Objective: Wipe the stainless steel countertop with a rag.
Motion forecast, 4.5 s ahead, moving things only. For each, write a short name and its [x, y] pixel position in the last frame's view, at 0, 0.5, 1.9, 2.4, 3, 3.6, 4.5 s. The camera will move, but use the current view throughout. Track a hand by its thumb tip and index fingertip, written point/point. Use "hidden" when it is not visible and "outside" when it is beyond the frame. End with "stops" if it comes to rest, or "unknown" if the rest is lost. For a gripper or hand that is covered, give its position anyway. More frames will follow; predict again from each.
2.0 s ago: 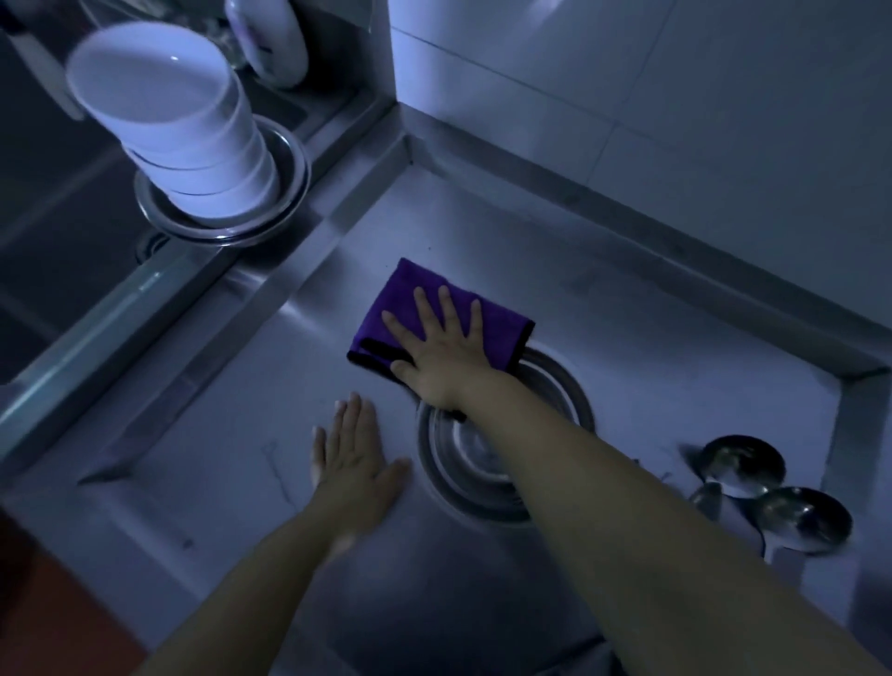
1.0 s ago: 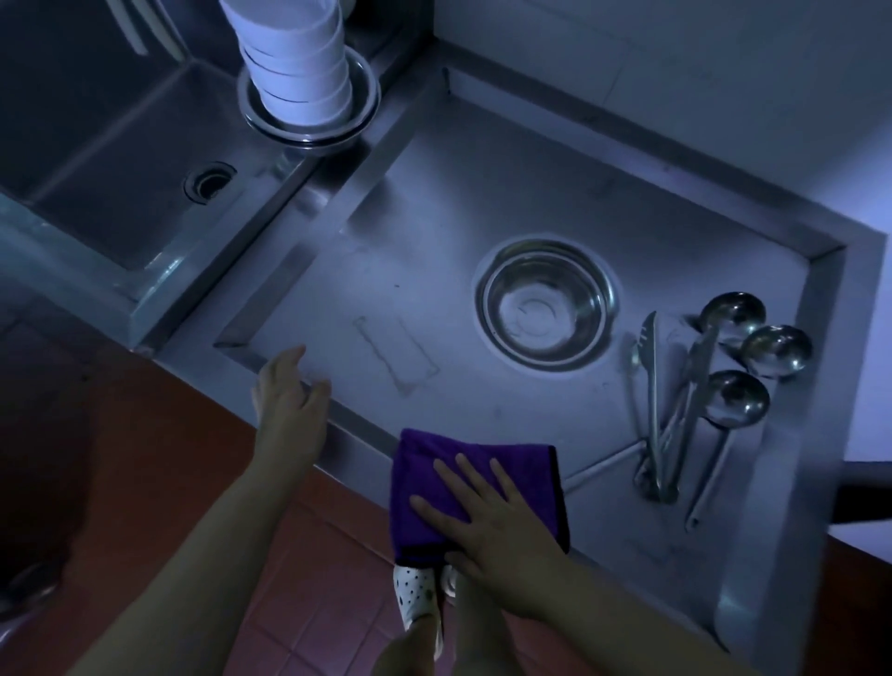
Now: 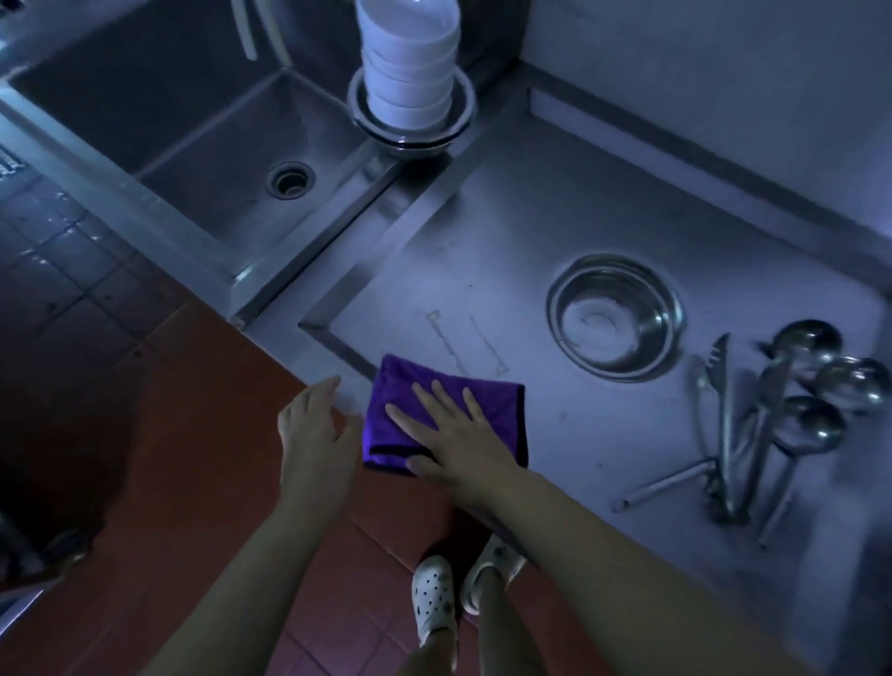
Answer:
purple rag with black trim: [446, 418] [610, 477] [592, 327] [596, 364] [615, 356] [636, 474] [706, 377]
left hand: [345, 421]/[332, 376] [540, 426]/[526, 363] [587, 396]/[584, 340] [591, 394]/[590, 343] [590, 397]/[588, 344] [601, 402]/[618, 368] [583, 403]/[593, 360]
right hand: [406, 457]/[386, 401] [569, 476]/[589, 422] [589, 331]/[573, 292] [604, 342]/[596, 344] [622, 329]/[609, 322] [606, 475]/[619, 423] [679, 340]/[713, 310]

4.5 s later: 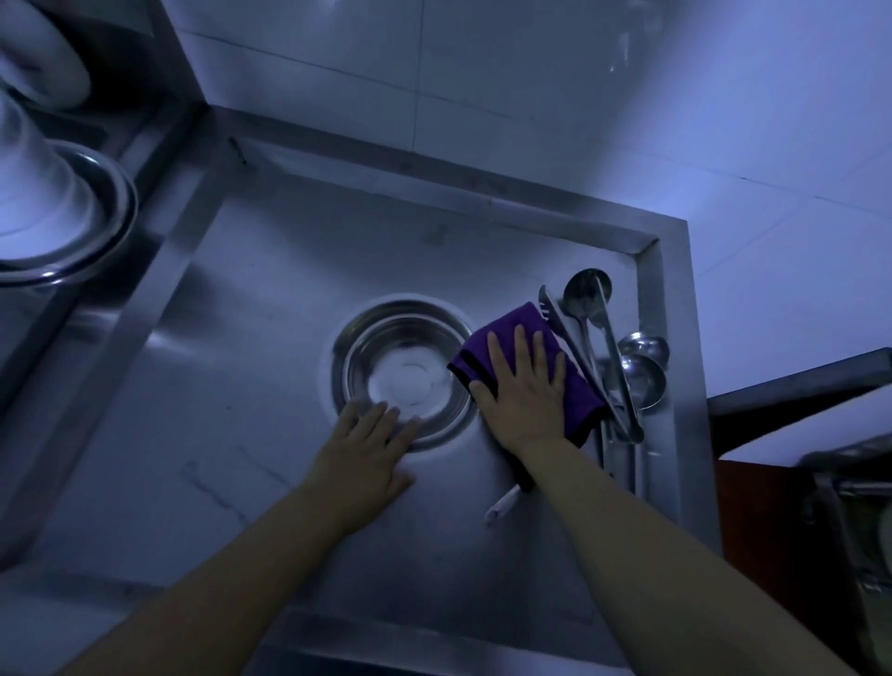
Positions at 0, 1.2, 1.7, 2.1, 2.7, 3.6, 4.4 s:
purple rag with black trim: [527, 379] [564, 465] stops
stack of white bowls in steel basins: [35, 195] [35, 195] [35, 195] [7, 190] [42, 206] [254, 177] [260, 174]
left hand: [400, 492]/[398, 434] outside outside outside outside [160, 152]/[166, 161] [167, 173]/[174, 175]
right hand: [473, 379]/[495, 333] [200, 535]/[200, 481] [27, 420]/[38, 377] [59, 227]/[84, 192] [83, 182]/[93, 185] [288, 173]/[285, 177] [307, 195]/[333, 186]

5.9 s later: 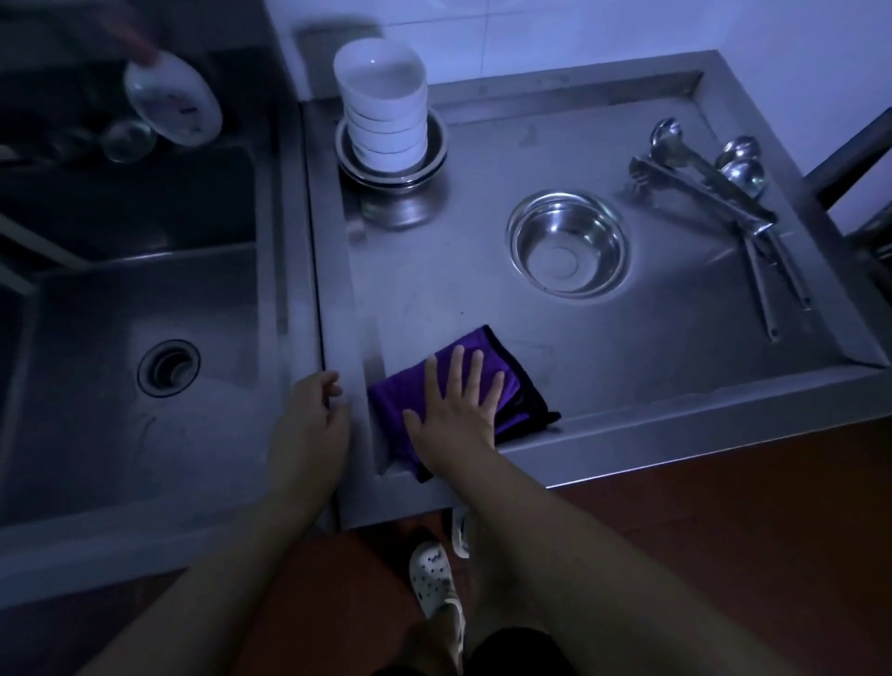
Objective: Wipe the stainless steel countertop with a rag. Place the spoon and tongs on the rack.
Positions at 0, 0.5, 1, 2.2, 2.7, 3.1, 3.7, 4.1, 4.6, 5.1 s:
purple rag with black trim: [457, 397] [511, 447] [718, 402] [796, 314] [824, 281] stops
bunch of steel ladles: [739, 188] [739, 188] [739, 188] [739, 188] [696, 176] [695, 179] [704, 176] [690, 177] [689, 175] [689, 161]
steel tongs: [704, 188] [704, 188] [704, 188] [704, 188] [698, 187] [701, 187] [688, 202] [680, 194] [694, 202] [694, 202]
left hand: [336, 402]/[333, 372] [454, 412]/[444, 381] [670, 381]/[658, 351] [742, 189]/[709, 204] [733, 184]/[725, 200] [770, 186]/[692, 190] [723, 222]/[690, 217] [720, 222]/[679, 192] [749, 189]/[727, 199] [736, 176]/[723, 179]
right hand: [406, 406]/[436, 352] [488, 485]/[481, 426] [724, 429]/[698, 386] [796, 256]/[787, 261] [764, 194]/[760, 210] [828, 183]/[828, 199] [790, 206]/[795, 196] [757, 205]/[765, 180] [817, 210]/[817, 181] [852, 185]/[842, 167]

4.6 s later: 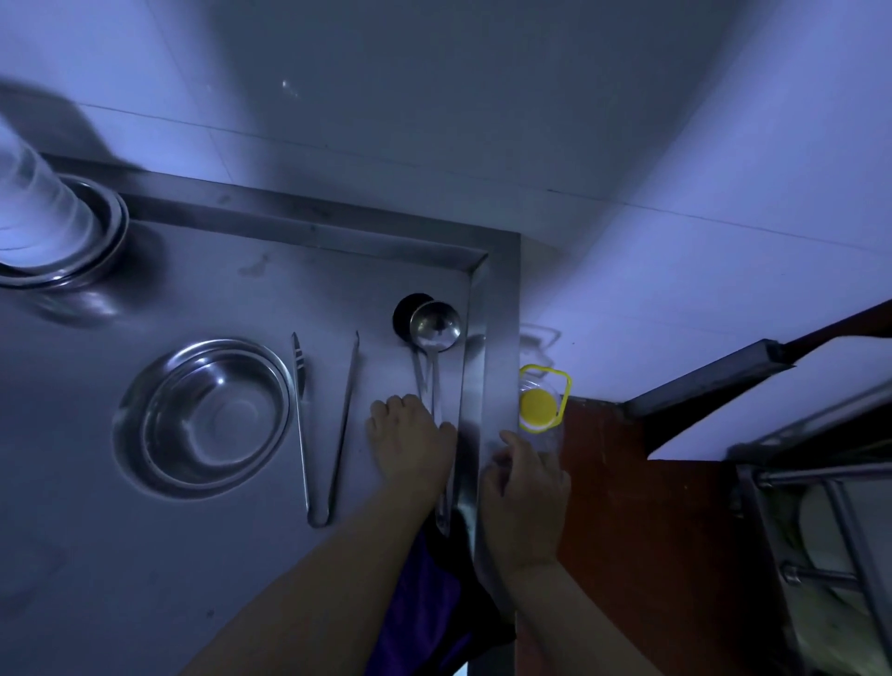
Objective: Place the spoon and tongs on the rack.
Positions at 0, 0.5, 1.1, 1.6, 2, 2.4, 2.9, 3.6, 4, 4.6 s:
purple rag with black trim: [432, 602] [432, 602] [366, 637] [395, 590] [386, 453] [281, 608] [317, 408] [401, 309] [404, 446] [379, 450]
bunch of steel ladles: [432, 362] [430, 347] [301, 368] [295, 369] [227, 391] [207, 401] [233, 354] [239, 311] [252, 342] [200, 359]
steel tongs: [325, 425] [325, 425] [334, 430] [300, 444] [192, 482] [147, 489] [196, 409] [234, 367] [229, 416] [178, 436]
left hand: [441, 418]/[417, 419] [420, 398]/[417, 393] [302, 455]/[278, 461] [253, 465]/[244, 480] [128, 504]/[97, 531] [89, 512]/[37, 545] [140, 428]/[106, 456] [177, 384]/[165, 409] [168, 435]/[149, 461] [114, 462]/[84, 497]
right hand: [488, 481]/[496, 443] [507, 475]/[506, 445] [407, 555]/[397, 531] [331, 548]/[393, 544] [328, 426]/[379, 384] [201, 603]/[282, 539] [254, 406]/[302, 350] [355, 299]/[387, 262] [347, 437]/[390, 387] [325, 451]/[372, 385]

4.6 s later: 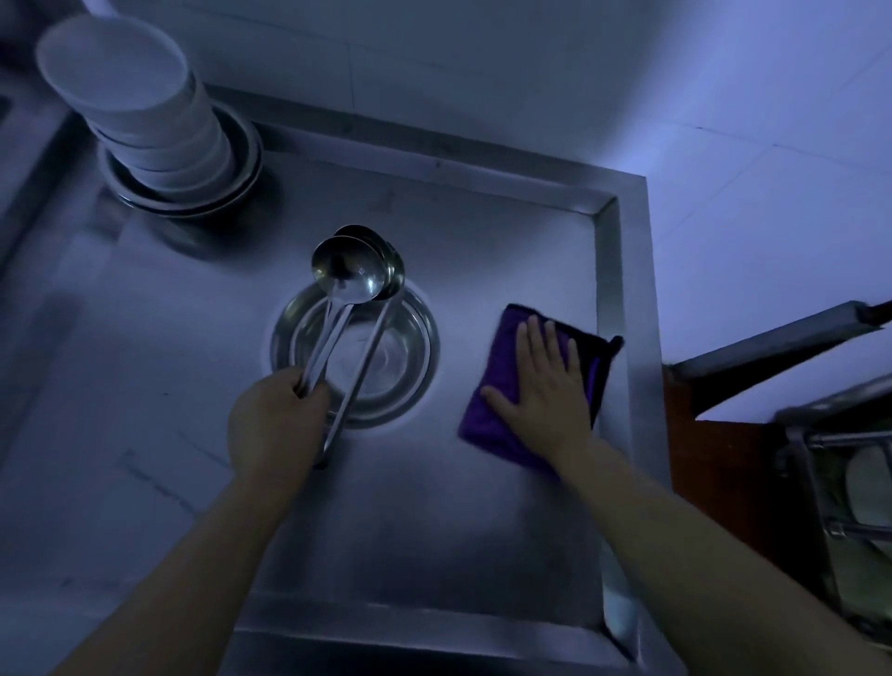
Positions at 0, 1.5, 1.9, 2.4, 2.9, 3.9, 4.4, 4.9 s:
purple rag with black trim: [537, 387] [521, 469] [312, 518] [130, 579] [388, 649] outside outside outside
bunch of steel ladles: [343, 295] [303, 347] [82, 399] outside [230, 403] [511, 483] [479, 622] outside
steel tongs: [362, 365] [330, 423] [135, 469] [4, 533] [269, 489] [541, 563] outside outside
left hand: [312, 387]/[297, 416] [272, 443]/[256, 480] [69, 514]/[47, 565] outside [198, 522]/[177, 568] [481, 604]/[474, 664] outside outside
right hand: [487, 387]/[526, 325] [463, 463]/[513, 410] [253, 527]/[305, 441] [89, 615]/[92, 526] outside/[360, 589] [596, 653]/[599, 571] [610, 667]/[639, 674] outside

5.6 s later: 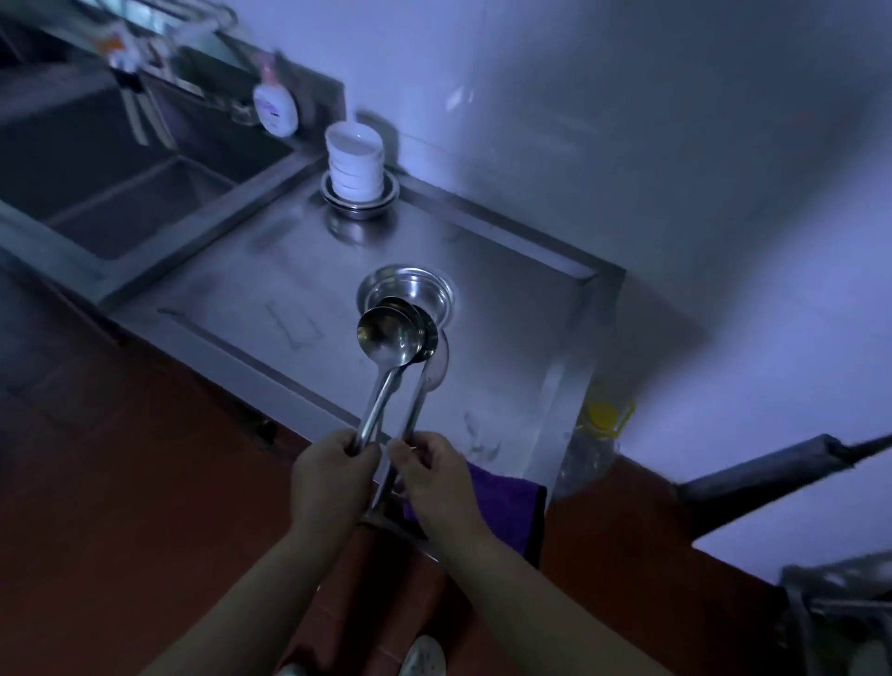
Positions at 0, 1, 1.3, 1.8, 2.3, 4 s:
bunch of steel ladles: [387, 365] outside hidden hidden hidden hidden
steel tongs: [414, 411] outside hidden hidden hidden hidden
left hand: [369, 447]/[365, 465] outside unknown
right hand: [389, 443]/[393, 442] outside unknown

